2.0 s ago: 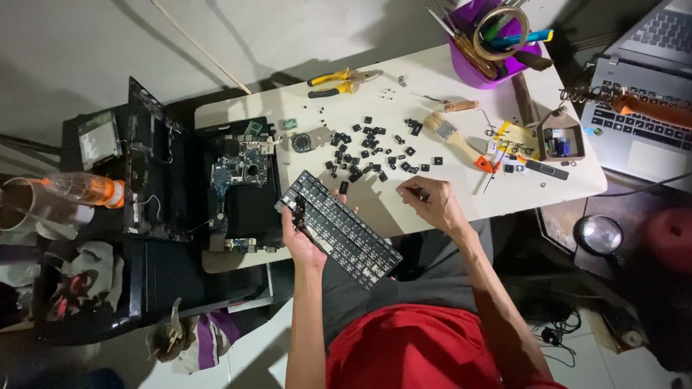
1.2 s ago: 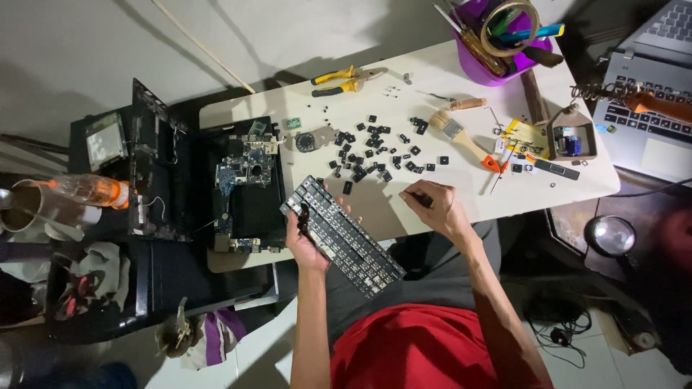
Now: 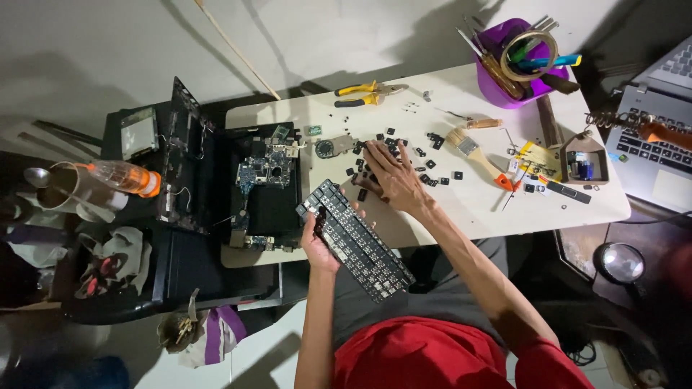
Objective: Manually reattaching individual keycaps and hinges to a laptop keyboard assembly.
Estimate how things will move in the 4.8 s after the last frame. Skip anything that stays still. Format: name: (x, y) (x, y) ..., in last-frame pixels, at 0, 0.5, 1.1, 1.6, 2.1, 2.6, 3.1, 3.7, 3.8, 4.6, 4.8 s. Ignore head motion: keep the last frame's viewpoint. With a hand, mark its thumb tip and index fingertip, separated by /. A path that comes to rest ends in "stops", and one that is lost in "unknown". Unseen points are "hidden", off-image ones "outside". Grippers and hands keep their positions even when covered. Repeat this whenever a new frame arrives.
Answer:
black laptop keyboard: (356, 240) (358, 240) (361, 244) (361, 243) (390, 241) (395, 238) stops
small black keycap: hidden hidden (391, 129) (393, 130) (396, 190) (400, 196) (393, 195) (380, 200) stops
left hand: (314, 214)/(338, 190) (298, 209)/(345, 192) (307, 202)/(365, 199) (312, 195)/(369, 199) (346, 193)/(386, 198) (353, 187)/(391, 196) (352, 188)/(393, 197) (354, 187)/(392, 195) (351, 188)/(387, 196) (350, 194)/(375, 200) (355, 191)/(369, 192)
right hand: (366, 176)/(362, 150) (387, 136)/(389, 127) (389, 137)/(392, 127) (393, 134)/(393, 128) (398, 192)/(396, 184) (404, 202)/(399, 195) (402, 205)/(395, 195) (386, 207)/(380, 203) stops

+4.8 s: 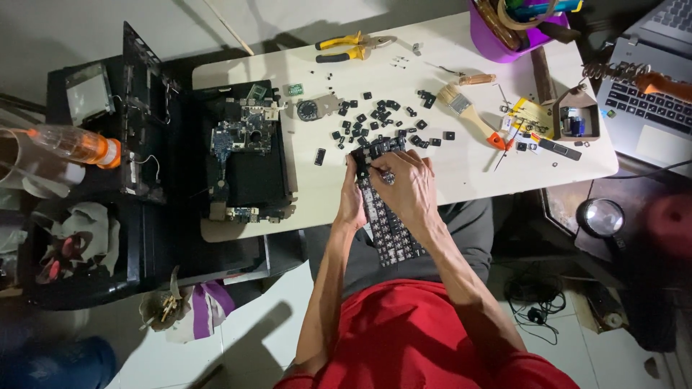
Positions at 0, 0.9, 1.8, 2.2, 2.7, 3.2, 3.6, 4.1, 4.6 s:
black laptop keyboard: (388, 201) (387, 206) (388, 208) (388, 208) (388, 207) (397, 206) (399, 201) stops
small black keycap: (370, 165) (372, 165) (374, 167) (373, 164) (373, 165) (381, 167) stops
left hand: (343, 155)/(357, 157) (350, 156)/(353, 149) (354, 158)/(363, 156) (355, 163)/(365, 155) (371, 172)/(366, 162) (386, 168)/(393, 168) (379, 166)/(391, 165) stops
right hand: (373, 169)/(375, 166) (374, 169)/(375, 165) (377, 175)/(377, 171) (377, 174)/(377, 167) (374, 172)/(377, 165) (386, 171)/(386, 167) (386, 168)/(388, 164) stops

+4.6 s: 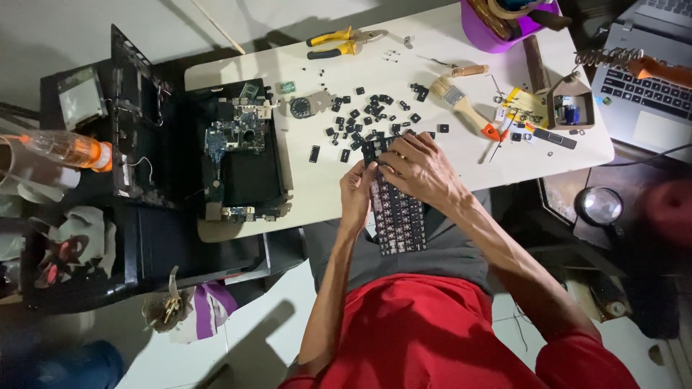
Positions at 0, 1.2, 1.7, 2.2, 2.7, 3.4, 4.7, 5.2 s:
black laptop keyboard: (396, 196) (397, 196) (398, 194) (396, 195) (397, 197) (389, 189) (336, 178) (325, 190)
left hand: (375, 161)/(386, 161) (376, 166)/(381, 168) (375, 166)/(381, 169) (378, 159)/(382, 157) (380, 163)/(385, 172) (359, 161)/(362, 164) (290, 166)/(308, 162) (291, 164)/(304, 153)
right hand: (381, 166)/(386, 161) (391, 162)/(392, 145) (386, 164)/(411, 116) (389, 161)/(403, 122) (389, 161)/(400, 128) (389, 154)/(406, 135) (397, 138)/(395, 148) (428, 126)/(412, 149)

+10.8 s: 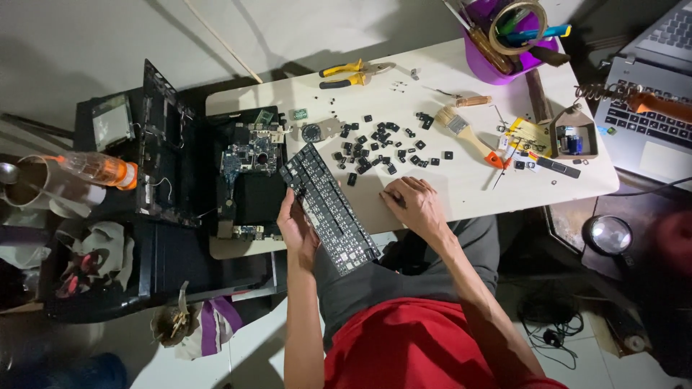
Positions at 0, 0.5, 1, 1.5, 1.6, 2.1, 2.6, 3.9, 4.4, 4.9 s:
right hand: (384, 196)/(389, 192) (384, 195)/(389, 191) (383, 195)/(388, 192) (383, 195)/(389, 192) (383, 195)/(389, 193) (384, 195)/(388, 191) (383, 195)/(389, 192) (390, 192)/(388, 175) (390, 190)/(388, 177) (392, 190)/(391, 168)

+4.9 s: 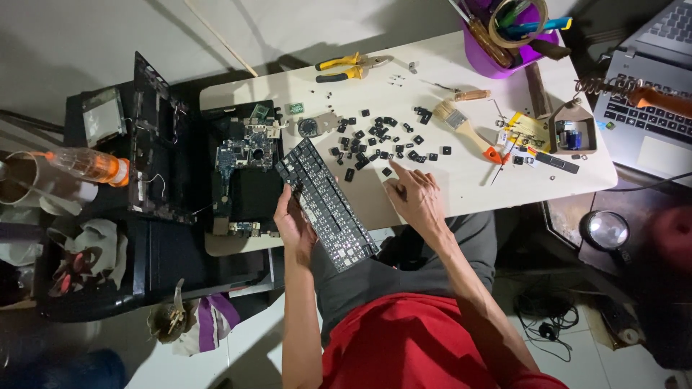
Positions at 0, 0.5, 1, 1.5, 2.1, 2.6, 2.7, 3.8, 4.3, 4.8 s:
black laptop keyboard: (327, 204) (327, 206) (326, 206) (325, 206) (325, 207) (325, 205) (326, 205) (367, 215) (386, 216) (387, 215)
small black keycap: hidden hidden hidden hidden hidden hidden (395, 127) (380, 167) (391, 173) (387, 176)
left hand: (290, 184)/(306, 171) (292, 184)/(305, 169) (291, 184)/(304, 172) (292, 185)/(304, 172) (291, 185)/(303, 171) (291, 182)/(304, 170) (291, 182)/(305, 170) (346, 189)/(351, 179) (380, 191)/(370, 168) (386, 189)/(368, 168)
right hand: (390, 186)/(389, 164) (388, 184)/(401, 149) (389, 187)/(393, 156) (389, 187)/(388, 163) (393, 146)/(393, 134) (391, 138)/(398, 127) (392, 131)/(397, 123) (379, 173)/(377, 164) (396, 177)/(389, 167) (390, 183)/(387, 176)

